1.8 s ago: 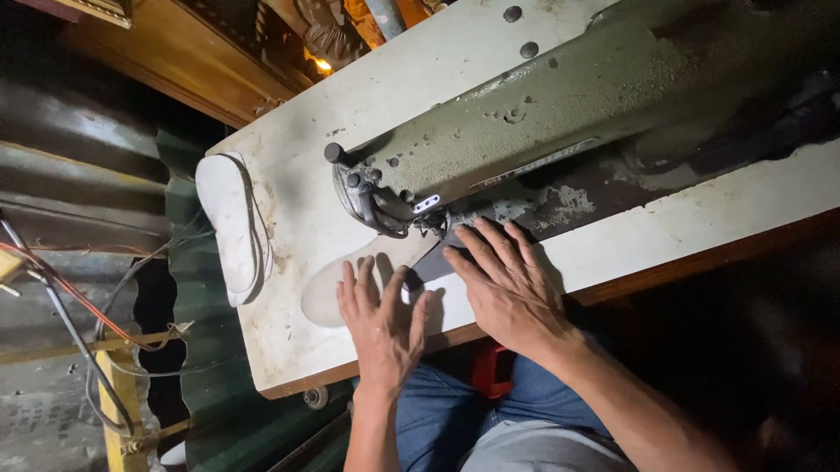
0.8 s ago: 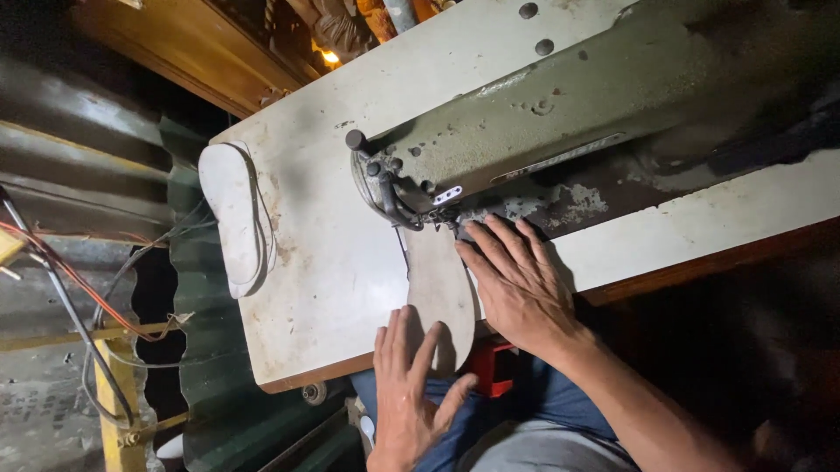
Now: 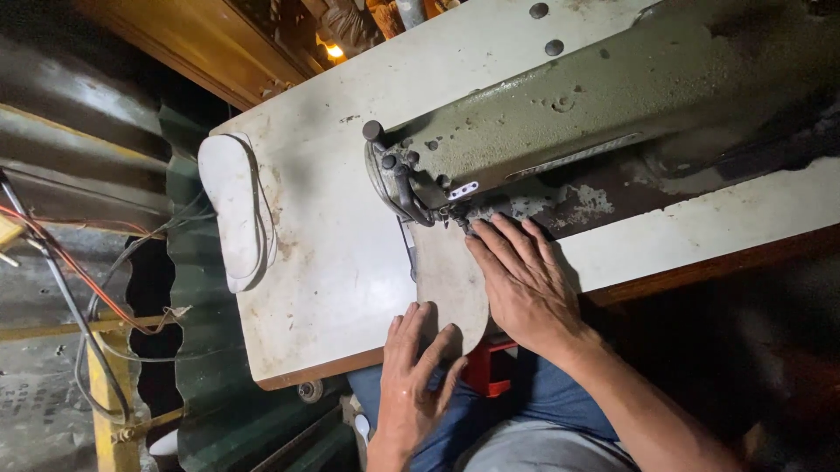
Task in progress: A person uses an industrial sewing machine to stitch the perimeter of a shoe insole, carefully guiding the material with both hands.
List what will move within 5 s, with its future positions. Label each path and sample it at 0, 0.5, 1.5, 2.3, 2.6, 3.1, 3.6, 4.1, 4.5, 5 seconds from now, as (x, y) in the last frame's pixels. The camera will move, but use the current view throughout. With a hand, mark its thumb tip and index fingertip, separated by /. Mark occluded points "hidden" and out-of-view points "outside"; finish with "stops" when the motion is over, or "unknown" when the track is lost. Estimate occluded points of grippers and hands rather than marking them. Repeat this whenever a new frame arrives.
beige shoe insole: (448, 269) (444, 256) (437, 237) (432, 226) (428, 220) (424, 211) (415, 200) (406, 188) (395, 185) (375, 210)
left hand: (464, 361)/(452, 328) (455, 352)/(443, 320) (445, 327)/(436, 302) (441, 308)/(430, 280) (439, 300)/(428, 274) (436, 290)/(425, 265) (434, 275)/(422, 252) (430, 268)/(402, 221) (431, 262)/(402, 197) (439, 263)/(400, 228)

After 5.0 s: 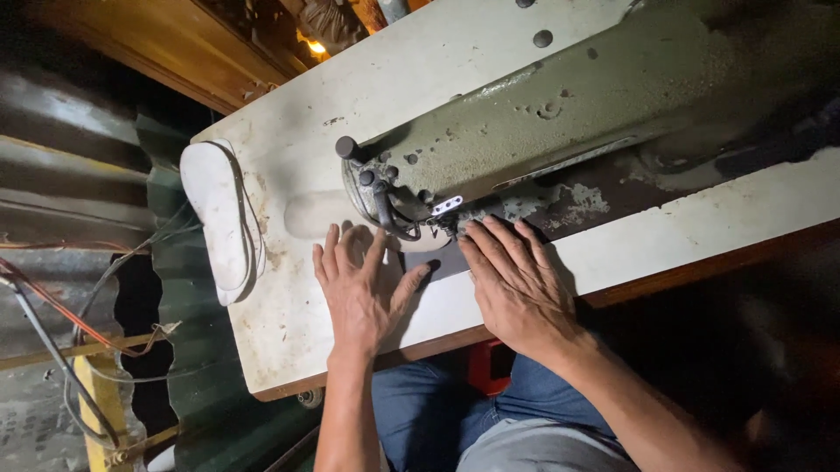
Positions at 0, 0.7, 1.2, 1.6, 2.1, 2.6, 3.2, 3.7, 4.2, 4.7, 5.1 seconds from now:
beige shoe insole: (361, 218) (392, 281) (412, 287) (420, 284) (417, 275) (419, 267) (417, 257) (412, 249) (407, 241) (402, 230) (397, 218)
left hand: (429, 270)/(388, 235) (458, 316)/(420, 278) (475, 371)/(441, 325) (472, 383)/(440, 333) (463, 370)/(430, 326) (470, 355)/(436, 319) (468, 337)/(437, 306) (458, 327)/(431, 299) (449, 314)/(427, 286) (447, 301)/(426, 275) (442, 291)/(421, 268)
right hand: (473, 275)/(461, 243) (465, 281)/(453, 252) (465, 292)/(439, 263) (462, 289)/(440, 260) (460, 290)/(444, 259) (469, 287)/(447, 258) (475, 283)/(452, 256) (470, 285)/(452, 257) stops

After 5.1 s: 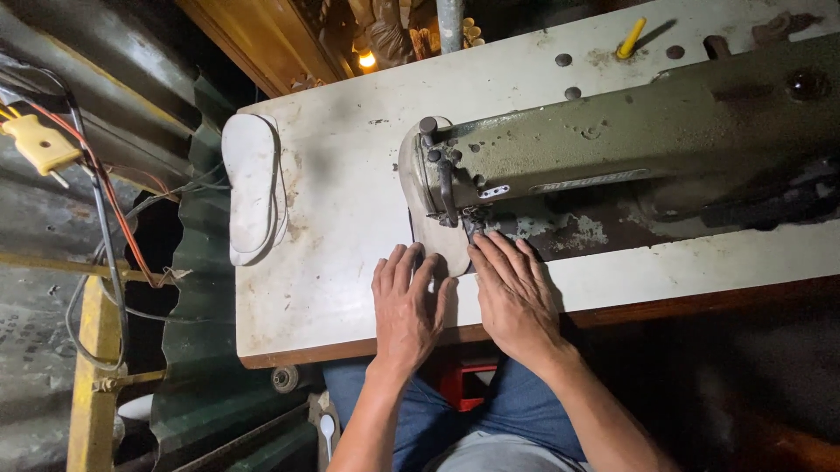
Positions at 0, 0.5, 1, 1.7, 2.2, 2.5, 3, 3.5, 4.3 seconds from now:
beige shoe insole: (428, 208) (431, 192) (431, 174) (388, 209) (412, 262) (438, 275) (438, 274) (442, 265) (437, 245)
left hand: (452, 282)/(437, 260) (447, 272)/(434, 248) (412, 211)/(422, 186) (407, 245)/(399, 218) (438, 310)/(416, 277) (450, 349)/(430, 311) (441, 367)/(426, 326) (439, 357)/(430, 326) (420, 335)/(417, 307)

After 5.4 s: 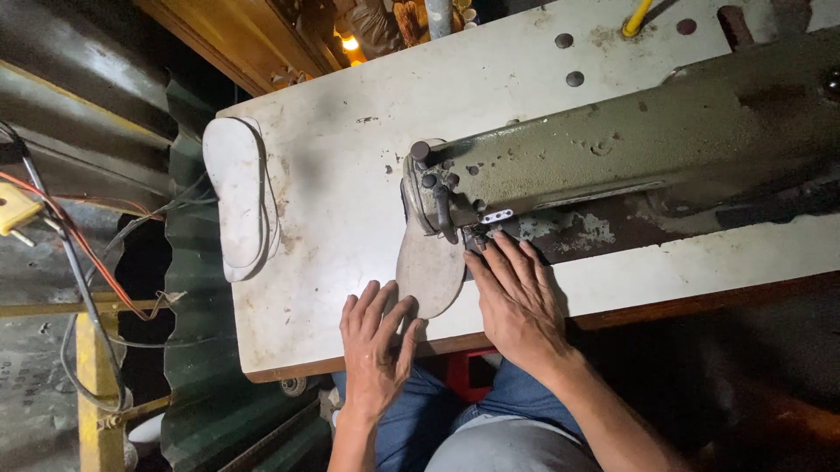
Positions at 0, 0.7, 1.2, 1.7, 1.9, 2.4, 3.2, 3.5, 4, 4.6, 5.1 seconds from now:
beige shoe insole: (429, 240) (427, 220) (421, 211) (414, 208) (410, 207) (406, 202) (383, 210) (376, 238) (410, 286) (448, 291) (448, 274)
left hand: (418, 325)/(410, 300) (417, 310)/(411, 285) (422, 302)/(416, 282) (434, 296)/(428, 281) (417, 286)/(416, 272) (403, 197)/(404, 161) (392, 215)/(368, 187) (387, 260)/(353, 231) (411, 352)/(380, 319) (470, 382)/(453, 354) (468, 366)/(455, 344)

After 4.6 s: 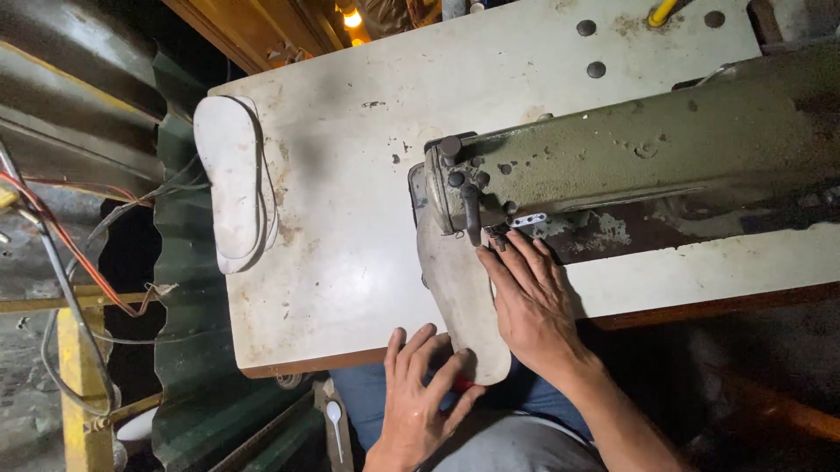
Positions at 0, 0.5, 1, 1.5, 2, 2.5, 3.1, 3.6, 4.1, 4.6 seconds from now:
beige shoe insole: (459, 291) (461, 273) (462, 264) (459, 255) (459, 245) (459, 224) (455, 206) (452, 192) (448, 179) (443, 166)
left hand: (481, 385)/(463, 356) (479, 370)/(466, 346) (491, 365)/(467, 332) (482, 346)/(465, 319) (466, 331)/(459, 307) (484, 323)/(455, 277) (471, 304)/(454, 268) (459, 291)/(447, 258) (412, 219)/(425, 178) (428, 187)/(434, 149)

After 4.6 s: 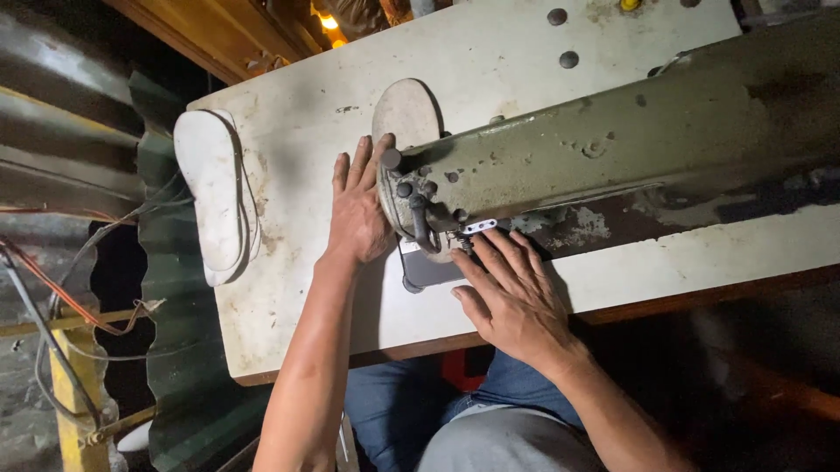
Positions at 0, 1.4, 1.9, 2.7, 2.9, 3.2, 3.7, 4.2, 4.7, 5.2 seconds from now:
beige shoe insole: (413, 170) (440, 279) (438, 268) (432, 251) (429, 248) (428, 241) (421, 226) (415, 215) (410, 203) (404, 194)
left hand: (402, 191)/(407, 152) (479, 379)/(465, 348) (469, 365)/(457, 338) (445, 349)/(433, 322) (439, 346)/(426, 318) (435, 338)/(423, 311) (428, 322)/(419, 300) (432, 308)/(422, 288) (433, 294)/(420, 276) (431, 278)/(418, 260)
right hand: (457, 290)/(454, 256) (476, 282)/(458, 250) stops

